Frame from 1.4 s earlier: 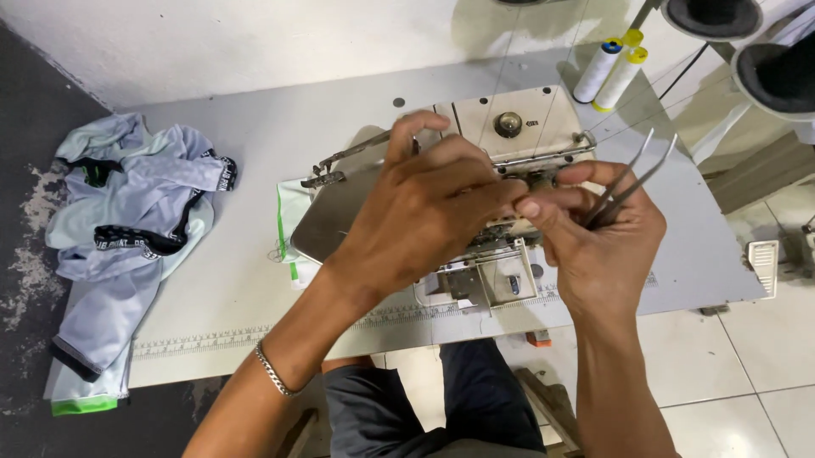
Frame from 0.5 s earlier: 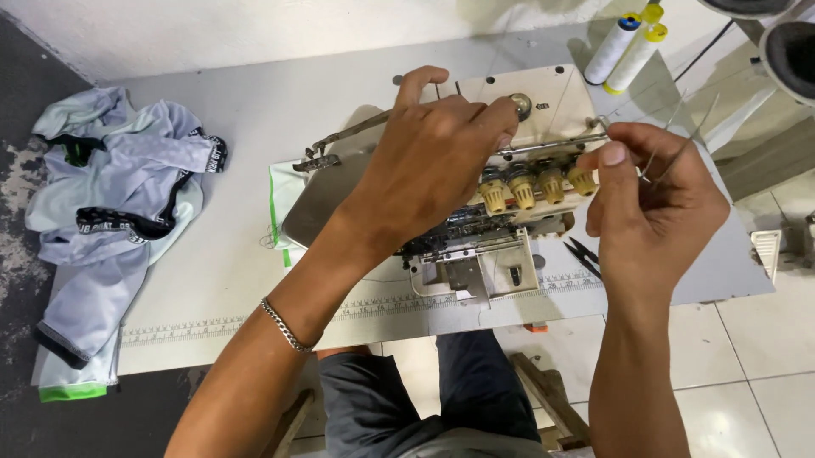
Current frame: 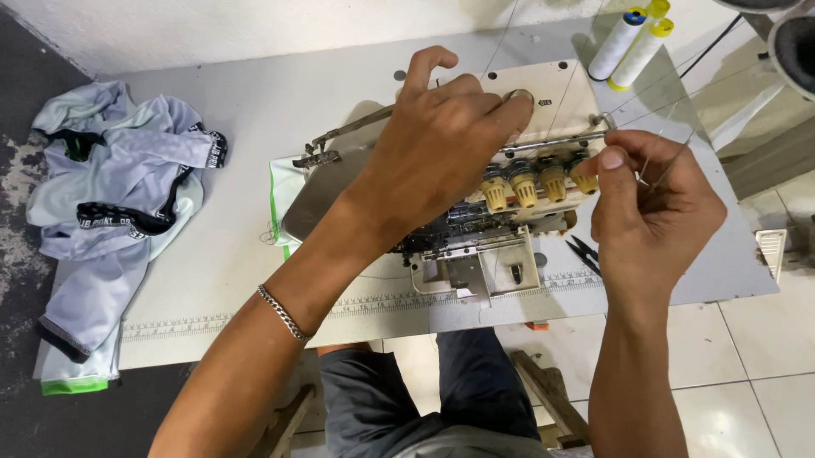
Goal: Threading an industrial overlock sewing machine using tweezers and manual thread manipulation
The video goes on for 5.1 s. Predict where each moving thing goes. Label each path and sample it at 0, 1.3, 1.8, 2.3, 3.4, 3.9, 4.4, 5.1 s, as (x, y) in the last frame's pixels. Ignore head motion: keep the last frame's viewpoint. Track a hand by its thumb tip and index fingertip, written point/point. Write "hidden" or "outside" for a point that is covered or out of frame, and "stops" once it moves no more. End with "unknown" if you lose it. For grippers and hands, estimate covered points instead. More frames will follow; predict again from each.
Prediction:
curved metal tweezers: (662, 165) (546, 194) (525, 173) (523, 178) (525, 184) (532, 186) (526, 187) (518, 194)
thin sewing thread: (565, 132) (515, 152) (484, 153) (484, 161) (484, 169) (483, 169) (483, 171) (476, 185)
left hand: (484, 107)/(506, 122) (493, 116)/(502, 142) (395, 203)/(399, 199) (468, 185)/(466, 186) (471, 182)/(474, 185) (461, 190)/(465, 183) (465, 194)/(468, 187) (455, 197)/(450, 177)
right hand: (611, 143)/(608, 141) (553, 209)/(552, 215) (539, 184)/(537, 202) (533, 188)/(535, 200) (538, 196)/(539, 214) (546, 201)/(547, 216) (538, 197)/(540, 216) (536, 202)/(564, 232)

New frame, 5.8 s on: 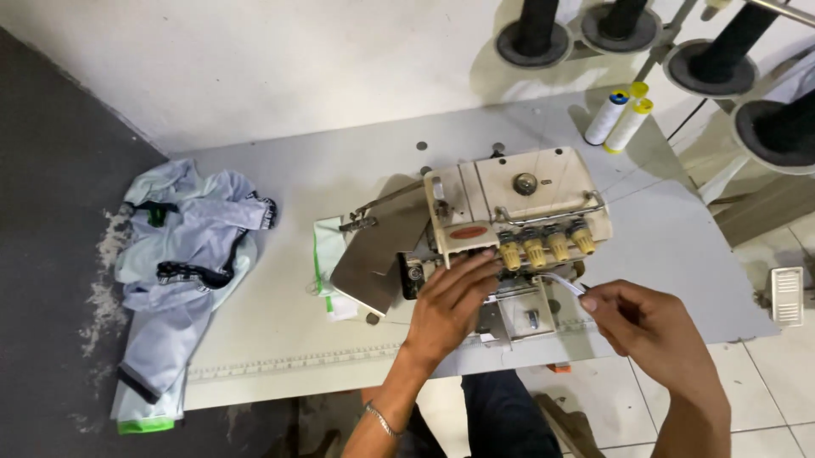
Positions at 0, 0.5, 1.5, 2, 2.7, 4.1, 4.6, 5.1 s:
curved metal tweezers: (570, 288) (598, 300) (579, 305) (550, 286) (536, 277) (436, 335) (469, 326) (520, 365)
thin sewing thread: hidden hidden (547, 287) (531, 247) (522, 247) (407, 312) (435, 302) (446, 294)
left hand: (483, 281)/(499, 280) (459, 327)/(476, 328) (521, 290)/(563, 264) (528, 221)/(522, 214) (517, 225)/(522, 216) (388, 295)/(413, 293) (405, 302)/(426, 289) (444, 299)/(449, 282)
right hand: (588, 301)/(582, 315) (588, 316)/(581, 308) (536, 287)/(535, 296) (527, 266)/(517, 283) (512, 265)/(506, 261) (414, 336)/(400, 341) (459, 315)/(453, 303) (492, 360)/(506, 330)

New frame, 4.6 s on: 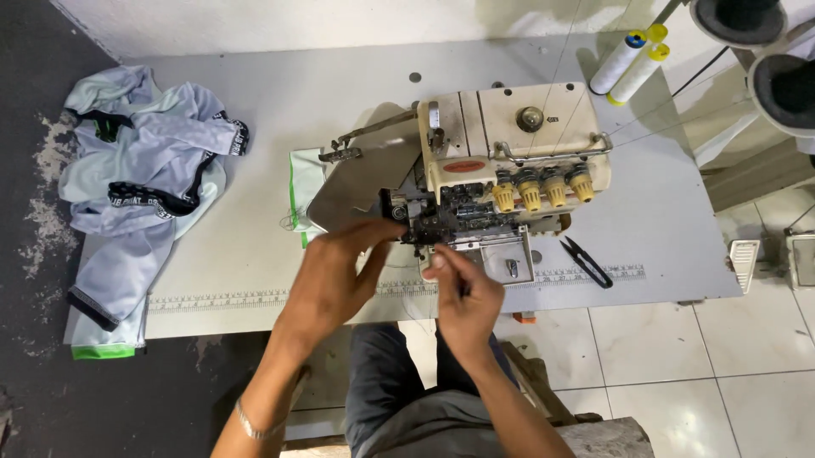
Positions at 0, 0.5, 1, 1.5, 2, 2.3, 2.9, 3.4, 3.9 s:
curved metal tweezers: (453, 270) (503, 312) (637, 239) (639, 247) (639, 247) (639, 247) (639, 247) (631, 241) (665, 239)
black thread snips: (587, 262) (587, 262) (587, 262) (584, 255) (593, 249) (495, 246) (522, 263) (597, 260) (597, 260)
thin sewing thread: (418, 247) (430, 238) (450, 258) (464, 268) (468, 247) (472, 249) (476, 257) (476, 237) (474, 226)
left hand: (385, 245)/(409, 231) (428, 243)/(433, 226) (446, 260)/(453, 251) (458, 286)/(470, 254) (460, 270)/(476, 225) (466, 275)/(483, 221) (465, 286)/(482, 235) (472, 237)/(478, 231) (465, 231)/(467, 221)
right hand: (441, 261)/(435, 249) (472, 308)/(489, 278) (642, 247)/(643, 235) (588, 255)/(593, 251) (607, 251)/(605, 251) (489, 257)/(498, 236) (516, 265)/(509, 258) (626, 249)/(631, 233) (666, 247)/(664, 242)

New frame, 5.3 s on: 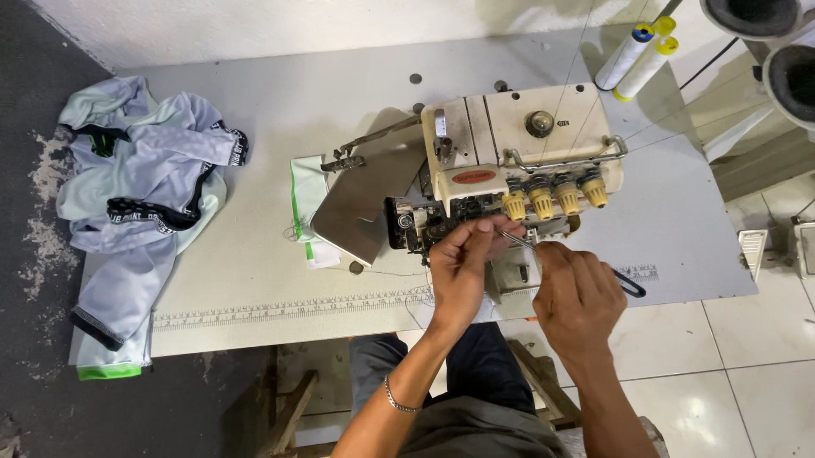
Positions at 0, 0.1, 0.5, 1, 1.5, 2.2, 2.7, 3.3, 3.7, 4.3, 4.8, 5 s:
curved metal tweezers: (525, 243) (523, 242) (542, 228) (526, 226) (534, 223) stops
thin sewing thread: (495, 228) (493, 225) (514, 229) (520, 227) (529, 224) stops
left hand: (485, 223)/(505, 216) (483, 222)/(498, 210) (509, 237)/(509, 226) (520, 224)/(515, 214) (531, 222)/(524, 213) stops
right hand: (550, 253)/(538, 249) (547, 252)/(536, 249) (561, 237)/(550, 233) (537, 226)/(528, 223) (550, 225)/(538, 224) (546, 222)/(537, 223) (543, 220)/(537, 222) (543, 221)/(539, 220) (542, 221)/(536, 218) (545, 221)/(538, 218) (553, 219)/(535, 221) (555, 220)/(536, 221)

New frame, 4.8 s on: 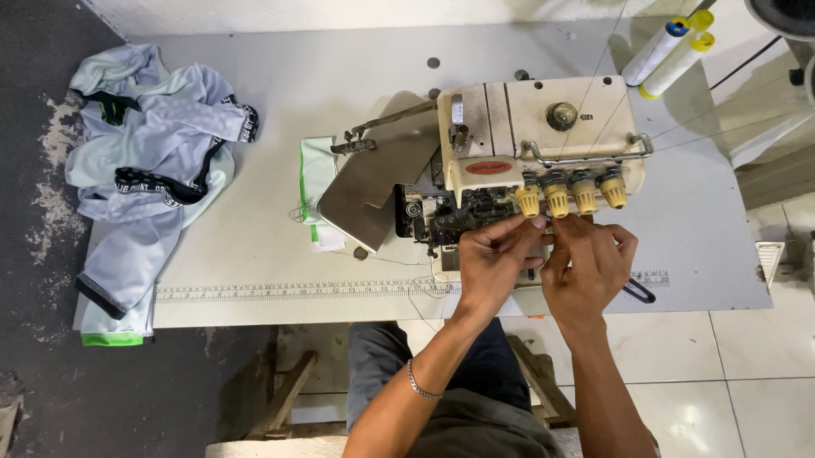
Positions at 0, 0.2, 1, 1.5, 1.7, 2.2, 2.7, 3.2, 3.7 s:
curved metal tweezers: (549, 220) (548, 220) (548, 222) (548, 222) (548, 222) (548, 223) (546, 222) (542, 223) (533, 226)
left hand: (546, 221)/(540, 210) (545, 221)/(539, 211) (546, 223)/(538, 212) (544, 227)/(537, 216) (545, 229)/(538, 217) (545, 229)/(539, 217) (544, 227)/(536, 215) (539, 231)/(533, 218) (532, 231)/(529, 220)
right hand: (569, 220)/(551, 221) (572, 221)/(552, 221) (580, 233)/(551, 222) (569, 224)/(554, 223) (566, 226)/(554, 227) (569, 228)/(552, 227) (567, 227)/(549, 224) (558, 227)/(548, 226) (557, 235)/(541, 233)

